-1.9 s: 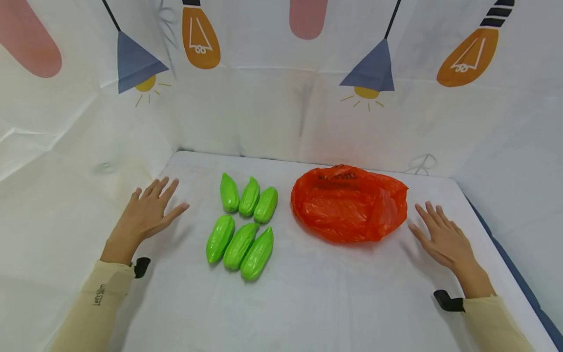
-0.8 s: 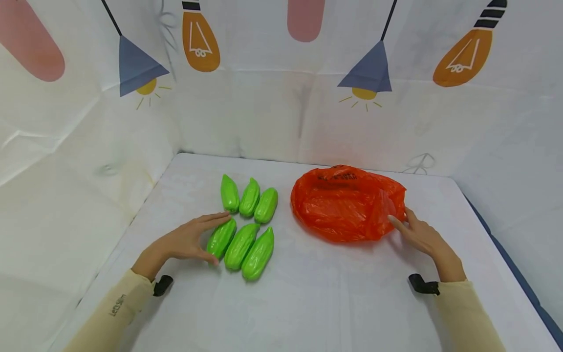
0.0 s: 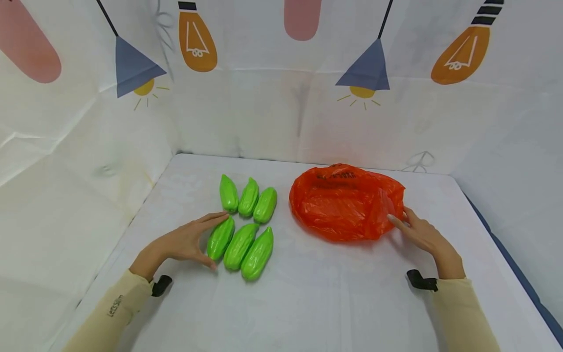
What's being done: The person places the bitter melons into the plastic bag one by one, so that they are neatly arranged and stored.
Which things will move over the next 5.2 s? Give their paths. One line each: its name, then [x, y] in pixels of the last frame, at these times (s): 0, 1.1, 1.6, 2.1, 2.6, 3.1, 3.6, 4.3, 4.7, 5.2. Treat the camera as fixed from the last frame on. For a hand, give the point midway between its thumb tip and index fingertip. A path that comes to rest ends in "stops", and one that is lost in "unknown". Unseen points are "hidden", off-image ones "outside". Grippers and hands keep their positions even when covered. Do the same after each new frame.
green bitter melon: [220, 239] [244, 198] [275, 186] [299, 179] [328, 180] [334, 190] [336, 198] [332, 202] stops
left hand: [220, 243] [244, 204] [277, 190] [303, 182] [335, 182] [342, 193] [343, 201] [338, 205] stops

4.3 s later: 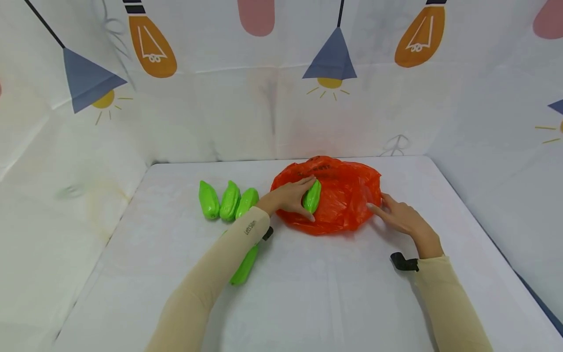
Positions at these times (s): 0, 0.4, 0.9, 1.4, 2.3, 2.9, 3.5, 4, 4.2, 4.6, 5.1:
left hand: [318, 199] [317, 199] [318, 199] [315, 193] [279, 190] [250, 198] [230, 202] [228, 208] stops

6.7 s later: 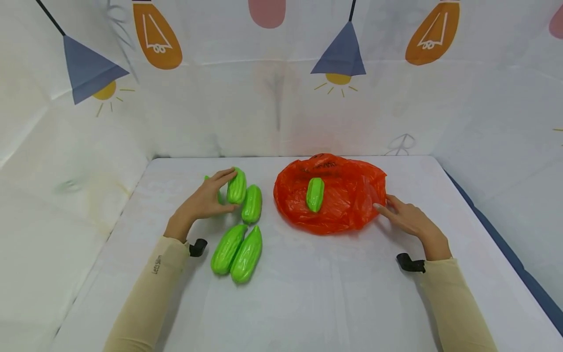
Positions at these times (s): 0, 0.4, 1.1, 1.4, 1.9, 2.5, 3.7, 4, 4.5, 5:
green bitter melon: [236, 187] [243, 175] [280, 158] [299, 160] [322, 165] [336, 175] [339, 196] stops
left hand: [236, 189] [243, 178] [282, 162] [301, 163] [326, 169] [341, 178] [345, 198] stops

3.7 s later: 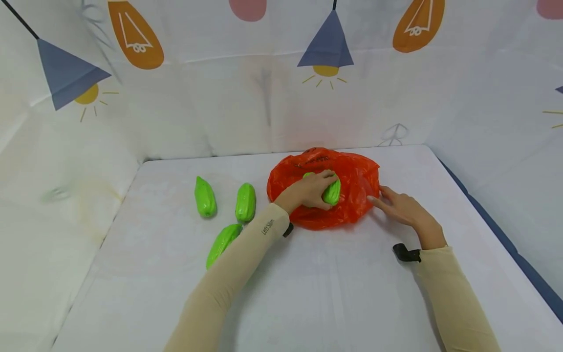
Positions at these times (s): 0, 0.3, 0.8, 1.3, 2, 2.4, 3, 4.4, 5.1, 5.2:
left hand: [338, 193] [337, 194] [335, 192] [335, 192] [336, 193] [336, 193] [334, 193] [271, 166] [221, 173] [216, 177]

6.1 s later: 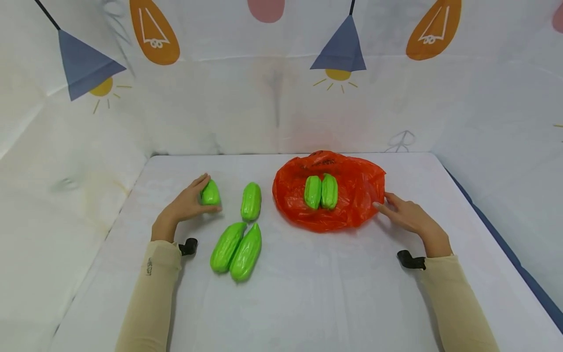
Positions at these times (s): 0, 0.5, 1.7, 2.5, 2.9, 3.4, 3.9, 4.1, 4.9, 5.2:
green bitter melon: [210, 194] [209, 193] [210, 192] [220, 183] [235, 174] [268, 168] [299, 166] [311, 164] [339, 179] [353, 182]
left hand: [212, 193] [211, 193] [213, 193] [222, 183] [239, 175] [274, 169] [308, 167] [321, 167] [353, 183] [366, 187]

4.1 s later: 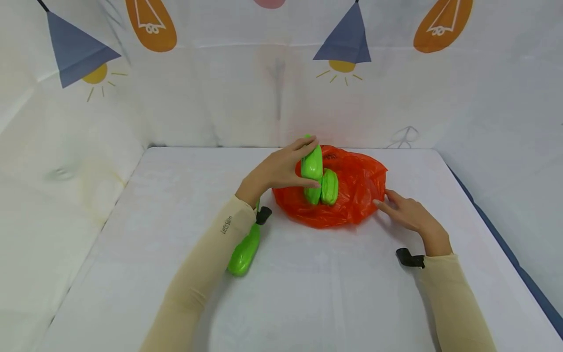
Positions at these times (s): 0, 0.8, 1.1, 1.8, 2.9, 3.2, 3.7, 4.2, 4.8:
green bitter melon: [311, 160] [340, 176] [354, 180] [362, 186] [356, 194] [348, 191] stops
left hand: [321, 163] [354, 181] [367, 185] [375, 190] [366, 196] [364, 193] [347, 182] [308, 174] [243, 185]

